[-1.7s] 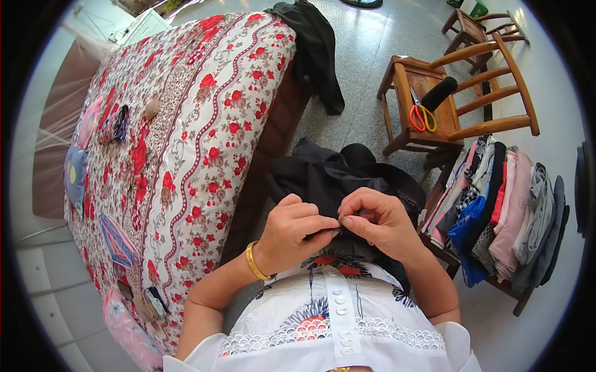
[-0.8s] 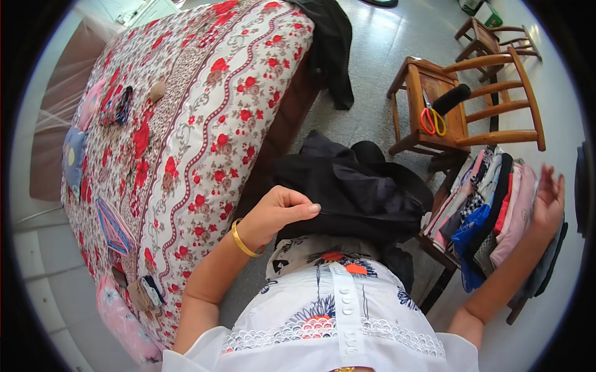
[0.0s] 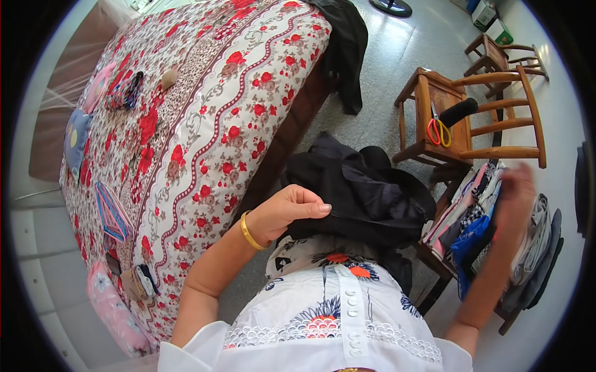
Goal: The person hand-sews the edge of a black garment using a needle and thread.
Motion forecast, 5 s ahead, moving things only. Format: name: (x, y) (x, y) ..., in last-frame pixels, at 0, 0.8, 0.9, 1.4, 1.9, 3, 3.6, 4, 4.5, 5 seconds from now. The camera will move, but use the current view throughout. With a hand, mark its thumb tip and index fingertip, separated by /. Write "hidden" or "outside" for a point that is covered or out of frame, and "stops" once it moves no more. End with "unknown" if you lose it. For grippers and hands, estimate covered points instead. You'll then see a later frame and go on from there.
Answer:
black garment: (359, 197) (362, 198) (363, 198) (362, 196) (361, 194) (368, 182) (367, 193) (362, 193) (361, 196) (360, 190)
left hand: (325, 209)/(326, 216) (338, 238)/(336, 236) (340, 237)/(340, 236) (344, 232)/(346, 232) (344, 230)/(347, 228) (359, 209)/(363, 207) (333, 207)/(337, 202) (320, 203)/(323, 199) (318, 204)/(323, 199) (337, 219)/(341, 220)
right hand: (514, 177)/(511, 173) (364, 230)/(362, 234) (365, 230)/(362, 235) (366, 226)/(361, 231) (362, 226)/(358, 231) (368, 218)/(363, 207) (562, 263)/(562, 259) unknown

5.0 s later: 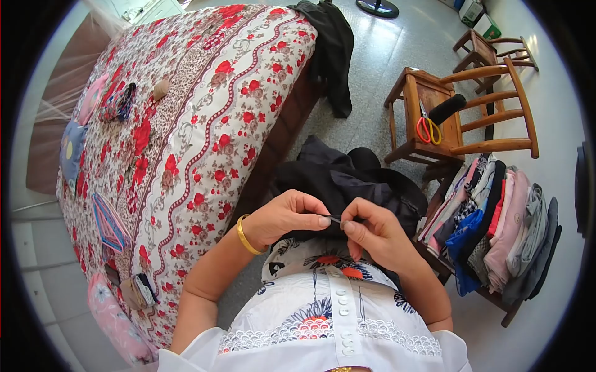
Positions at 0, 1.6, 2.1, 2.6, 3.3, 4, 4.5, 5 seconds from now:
black garment: (346, 191) hidden (357, 193) (365, 187) (359, 186) (352, 188) (347, 189) (344, 193)
sewing needle with thread: (336, 219) (351, 226) (356, 220) (359, 203) hidden hidden hidden hidden
right hand: (348, 225)/(348, 227) (364, 229)/(366, 232) (371, 227)/(372, 224) (369, 222)/(376, 215) (373, 202)/(371, 204) (545, 197)/(541, 196) (570, 235)/(568, 230) (557, 217)/(557, 214)

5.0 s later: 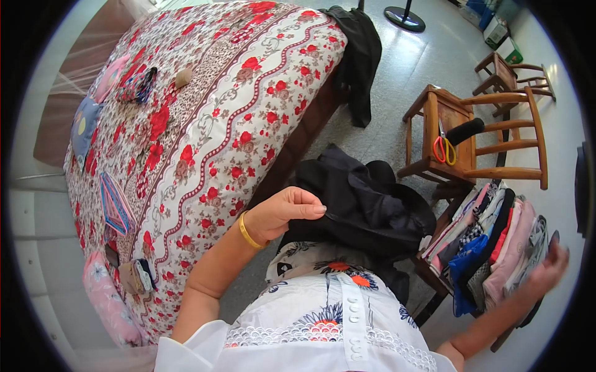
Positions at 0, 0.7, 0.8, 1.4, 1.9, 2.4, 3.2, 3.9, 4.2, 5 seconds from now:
black garment: (363, 206) (370, 211) (375, 213) (378, 213) (376, 209) (376, 205) (379, 205) (376, 203) (376, 193) (383, 207)
sewing needle with thread: hidden (359, 237) (367, 246) hidden hidden hidden hidden hidden hidden hidden
left hand: (320, 208)/(322, 211) (349, 251)/(346, 252) (352, 253)/(350, 253) (357, 247)/(359, 247) (356, 241)/(359, 239) (358, 239)/(361, 235) (359, 239)/(361, 235) (377, 220)/(380, 215) (385, 217)/(388, 215) (359, 203)/(361, 198)
right hand: (557, 250)/(558, 247) (373, 238)/(373, 242) (376, 246)/(376, 250) (385, 242)/(381, 248) (384, 236)/(379, 241) (383, 233)/(377, 237) (382, 233)/(377, 238) (402, 208)/(400, 197) (393, 225)/(395, 216) unknown

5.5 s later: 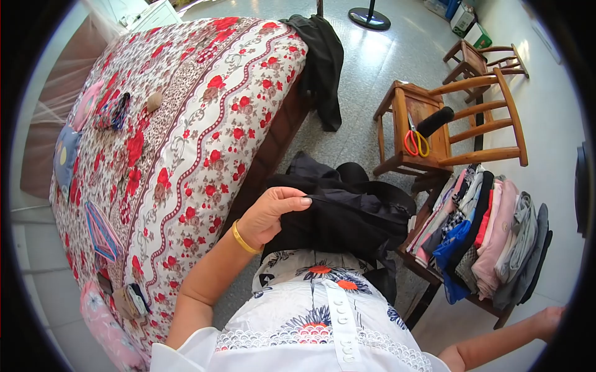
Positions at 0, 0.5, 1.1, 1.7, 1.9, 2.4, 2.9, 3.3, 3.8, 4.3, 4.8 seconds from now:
black garment: (340, 209) (345, 211) (347, 208) (353, 206) (352, 207) (352, 207) (354, 207) (357, 206) (353, 206) (355, 211) (343, 212)
sewing needle with thread: hidden hidden (355, 214) (359, 228) (358, 230) (354, 235) (357, 236) (362, 219) (363, 240) hidden hidden
left hand: (306, 203)/(309, 199) (334, 230)/(339, 229) (337, 239)/(336, 246) (340, 233)/(342, 228) (339, 234)/(341, 228) (338, 235)/(340, 229) (347, 242)/(347, 235) (350, 238)/(355, 228) (350, 245)/(357, 237) (337, 223)/(339, 225) (312, 218)/(320, 221)

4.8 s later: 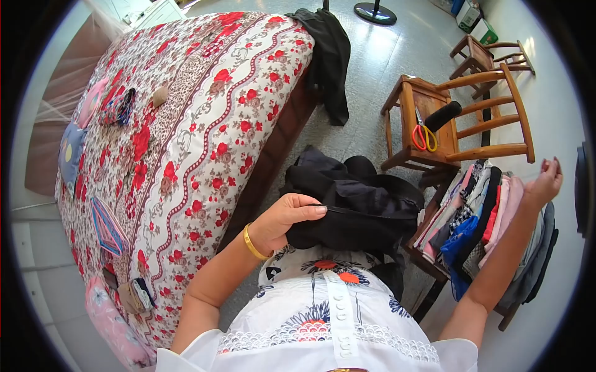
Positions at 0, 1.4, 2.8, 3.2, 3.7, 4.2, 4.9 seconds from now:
left hand: (321, 210)/(328, 213) (329, 233)/(325, 229) (330, 227)/(334, 224) stops
right hand: (552, 161)/(551, 157) (355, 227)/(354, 233) stops

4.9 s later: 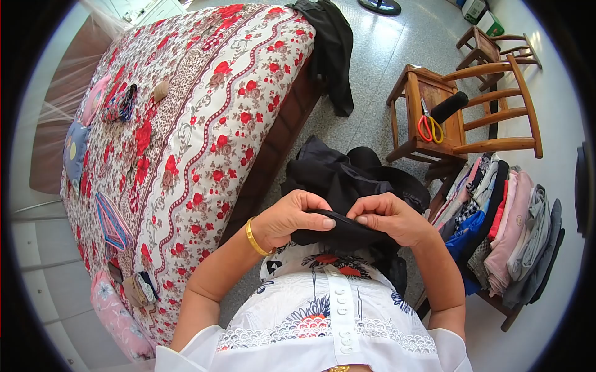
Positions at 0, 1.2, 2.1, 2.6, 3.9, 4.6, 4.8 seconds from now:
left hand: (330, 225)/(332, 219) (341, 208)/(343, 205) (319, 204)/(319, 200) (302, 192)/(304, 190) (319, 218)/(321, 214) stops

